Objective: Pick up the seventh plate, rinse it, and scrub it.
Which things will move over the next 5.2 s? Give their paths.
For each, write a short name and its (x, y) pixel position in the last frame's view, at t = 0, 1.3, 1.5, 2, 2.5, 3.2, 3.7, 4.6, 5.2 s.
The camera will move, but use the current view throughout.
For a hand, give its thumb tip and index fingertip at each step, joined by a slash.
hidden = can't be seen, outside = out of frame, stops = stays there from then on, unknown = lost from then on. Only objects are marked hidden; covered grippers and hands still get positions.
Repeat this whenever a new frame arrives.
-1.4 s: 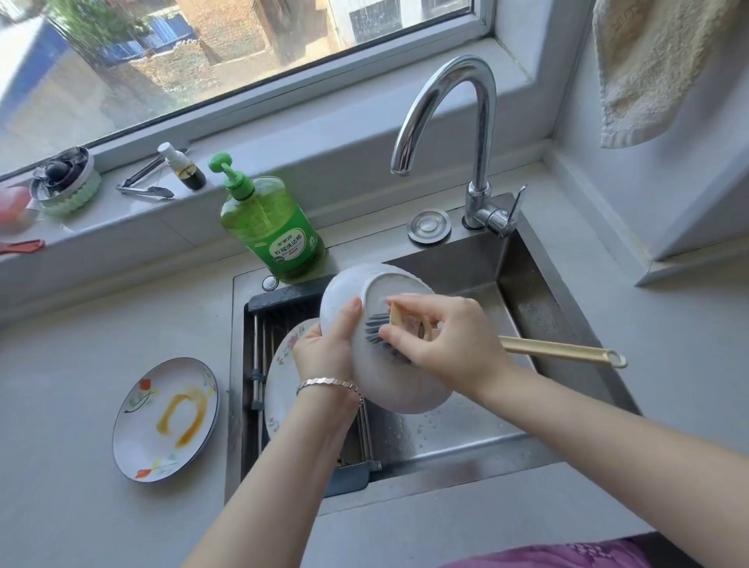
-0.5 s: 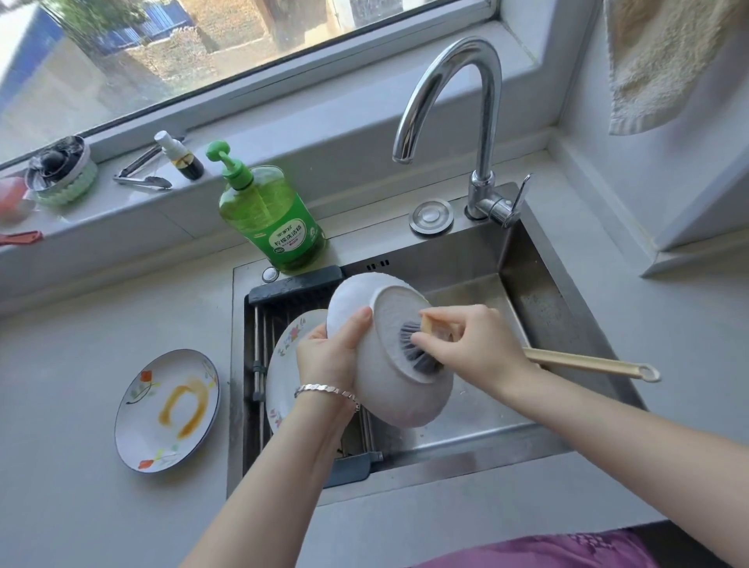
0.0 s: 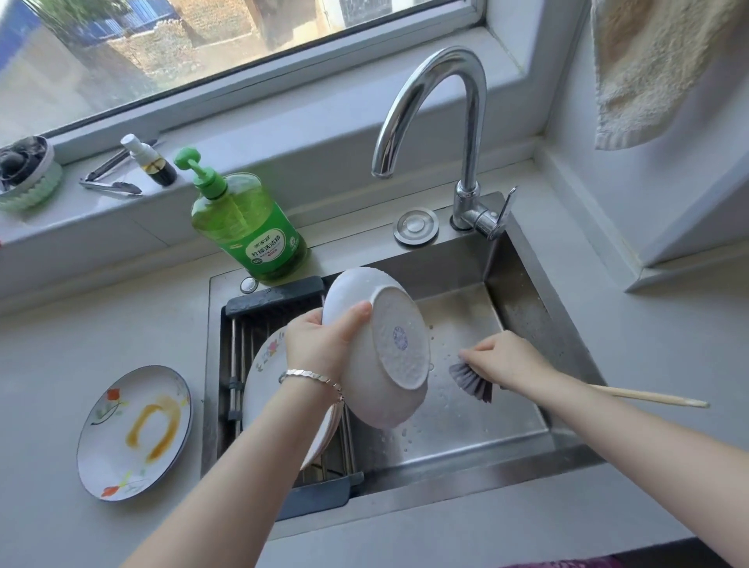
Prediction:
white floral plate with blue rim: (377, 348) (379, 272) (387, 286) (366, 284) (362, 277) (375, 304) (377, 290) (358, 277) (335, 252)
long-handled dish brush with gray bristles: (573, 389) (500, 272) (476, 274) (499, 285) (479, 305) (472, 240) (502, 247) (465, 296) (473, 322)
left hand: (368, 302)/(359, 317) (355, 226)/(350, 241) (369, 240)/(363, 255) (341, 242)/(339, 255) (347, 239)/(342, 255) (380, 269)/(363, 286) (385, 268)/(366, 287) (326, 226)/(313, 265) (267, 224)/(294, 247)
right hand: (463, 350)/(475, 379) (441, 237)/(447, 239) (381, 240)/(389, 226) (397, 262)/(410, 264) (372, 283)/(377, 255) (355, 220)/(356, 214) (391, 210)/(401, 226) (348, 303)/(349, 279) (373, 298)/(375, 262)

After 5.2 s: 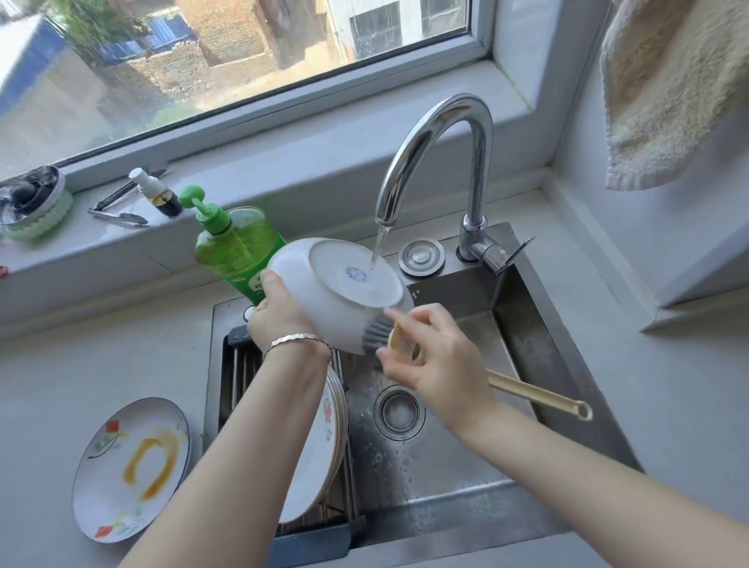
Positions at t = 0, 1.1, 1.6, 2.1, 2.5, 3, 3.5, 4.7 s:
white floral plate with blue rim: (337, 295) (379, 370) (427, 368) (401, 355) (384, 338) (382, 333) (373, 353) (267, 433)
long-handled dish brush with gray bristles: (480, 376) (474, 380) (538, 434) (494, 331) (483, 366) (554, 320) (546, 319) (368, 449)
left hand: (268, 267)/(295, 291) (383, 321)/(357, 373) (495, 413)/(452, 431) (318, 322)/(345, 347) (299, 307)/(330, 347) (304, 294)/(326, 334) (327, 325)/(325, 344) (206, 460)/(203, 475)
right hand: (375, 349)/(378, 307) (386, 287)/(408, 300) (494, 378)/(499, 364) (434, 319)/(454, 296) (379, 403)/(378, 373) (441, 315)/(440, 295) (514, 244)/(513, 244) (313, 425)/(314, 421)

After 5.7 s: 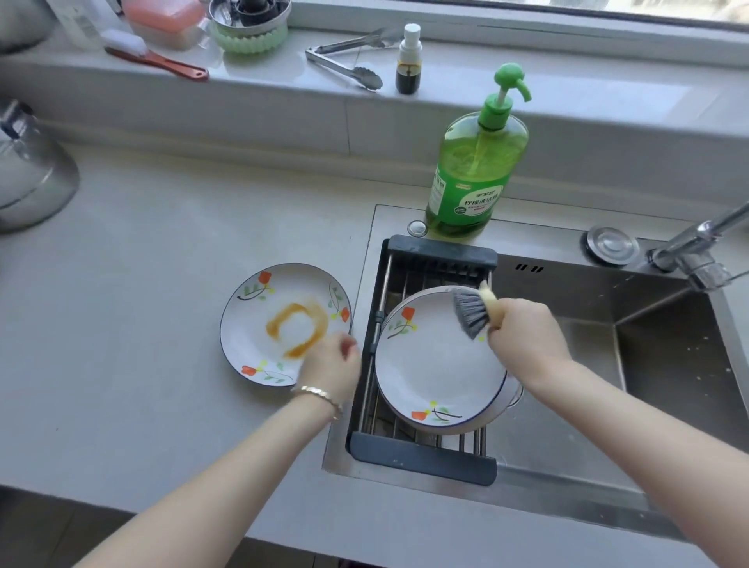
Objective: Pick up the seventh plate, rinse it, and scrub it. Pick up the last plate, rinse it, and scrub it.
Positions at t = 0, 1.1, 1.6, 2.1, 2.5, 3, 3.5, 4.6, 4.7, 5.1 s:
white floral plate with blue rim: (440, 357) (450, 341) stops
white floral plate with blue rim: (286, 324) (485, 289) (632, 299) (634, 282) (639, 280) (667, 281) (647, 286) (664, 304) (683, 296) (590, 251)
long-handled dish brush with gray bristles: (509, 334) (640, 347) outside outside outside outside outside outside outside (681, 354)
chrome faucet lever: (731, 279) (731, 279) outside (734, 280) outside stops
left hand: (349, 343)/(351, 342) (426, 228)/(406, 280) (588, 231)/(539, 274) (598, 214)/(548, 254) (599, 214)/(551, 256) (617, 213)/(606, 264) (607, 213)/(584, 258) (657, 258)/(623, 278) (665, 280)/(630, 285) (532, 211)/(526, 240)
right hand: (503, 326)/(488, 322) (567, 308)/(577, 300) outside outside (743, 263)/(742, 238) (673, 277)/(662, 240) (684, 293)/(676, 262) (718, 292)/(725, 294) (696, 322)/(702, 313) (639, 279)/(657, 291)

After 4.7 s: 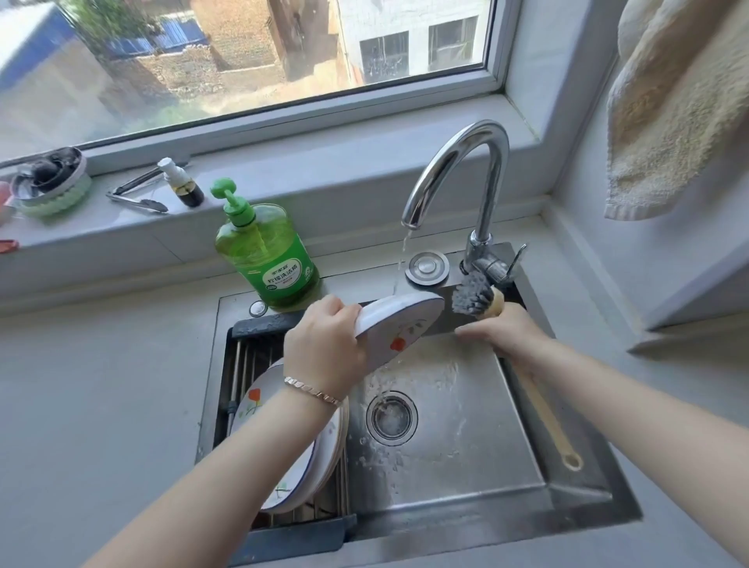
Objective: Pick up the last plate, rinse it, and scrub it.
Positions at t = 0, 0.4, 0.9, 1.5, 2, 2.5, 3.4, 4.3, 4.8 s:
white floral plate with blue rim: (389, 330) (308, 316) (288, 295) (280, 259) (284, 267) (283, 264) (366, 385) (408, 381) (411, 390)
long-handled dish brush with gray bristles: (518, 371) (414, 377) (383, 325) (371, 285) (375, 297) (373, 286) (516, 381) (518, 375) (536, 333)
left hand: (359, 326)/(354, 332) (250, 299)/(236, 331) (202, 175)/(202, 177) (244, 176)/(250, 190) (237, 178)/(245, 193) (239, 183)/(251, 196) (283, 343)/(314, 380) (324, 331)/(339, 369) (328, 335)/(348, 379)
right hand: (453, 333)/(460, 322) (365, 323)/(383, 328) (351, 286)/(355, 282) (342, 248)/(345, 241) (346, 260)/(351, 251) (346, 253)/(352, 247) (400, 377)/(396, 346) (397, 377)/(381, 340) (421, 334)/(407, 302)

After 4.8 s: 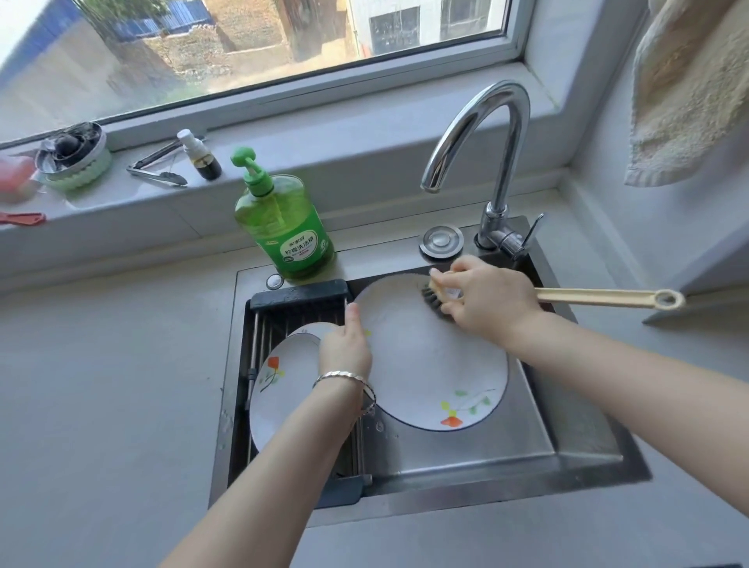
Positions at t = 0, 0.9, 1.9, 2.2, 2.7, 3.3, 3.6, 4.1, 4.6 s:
white floral plate with blue rim: (428, 351) (402, 326) (438, 324) (423, 321) (416, 358) (385, 310) (382, 313) (402, 310) (413, 304)
long-handled dish brush with gray bristles: (552, 296) (474, 361) (525, 382) (529, 305) (539, 339) (503, 348) (513, 377) (545, 317) (590, 326)
left hand: (347, 298)/(367, 341) (324, 285)/(346, 328) (440, 395)/(452, 346) (432, 337)/(420, 318) (435, 354)/(420, 333) (376, 293)/(346, 305) (383, 294)/(368, 316) (391, 286)/(385, 292) (407, 279)/(398, 284)
right hand: (437, 299)/(423, 268) (361, 360)/(350, 322) (499, 329)/(516, 315) (483, 264)/(507, 238) (424, 300)/(423, 258) (456, 318)/(466, 284) (395, 335)/(399, 290) (442, 283)/(443, 251) (498, 277)/(495, 303)

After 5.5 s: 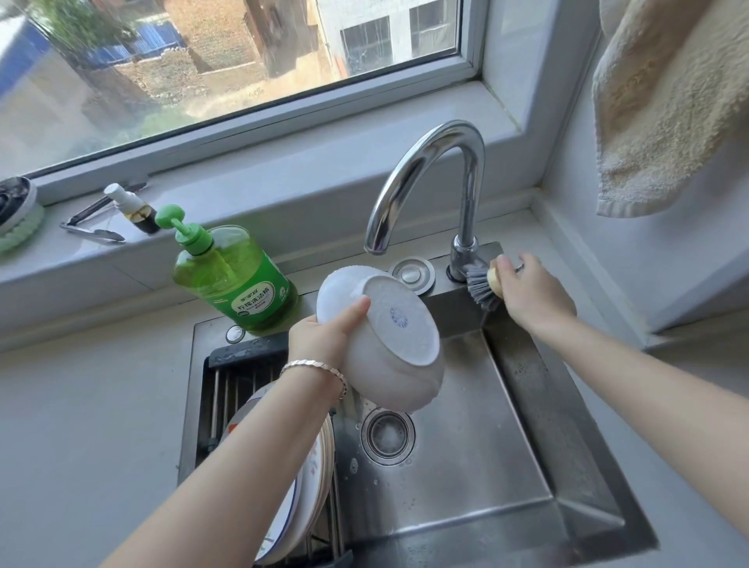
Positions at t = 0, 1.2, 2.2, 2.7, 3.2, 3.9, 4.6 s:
white floral plate with blue rim: (380, 338) (375, 370) (399, 368) (382, 354) (373, 387) (344, 400) (206, 483)
long-handled dish brush with gray bristles: (521, 299) (487, 299) (479, 418) (483, 367) (503, 336) (488, 410) (315, 464)
left hand: (369, 297)/(358, 313) (381, 344)/(368, 344) (314, 343)/(304, 351) (342, 371)/(357, 364) (320, 366)/(330, 370) (289, 413)/(307, 370) (173, 501)/(176, 517)
right hand: (503, 257)/(509, 268) (367, 260)/(371, 262) (451, 372)/(454, 364) (416, 307)/(432, 313) (478, 273)/(495, 283) (434, 368)/(436, 353) (262, 446)/(266, 445)

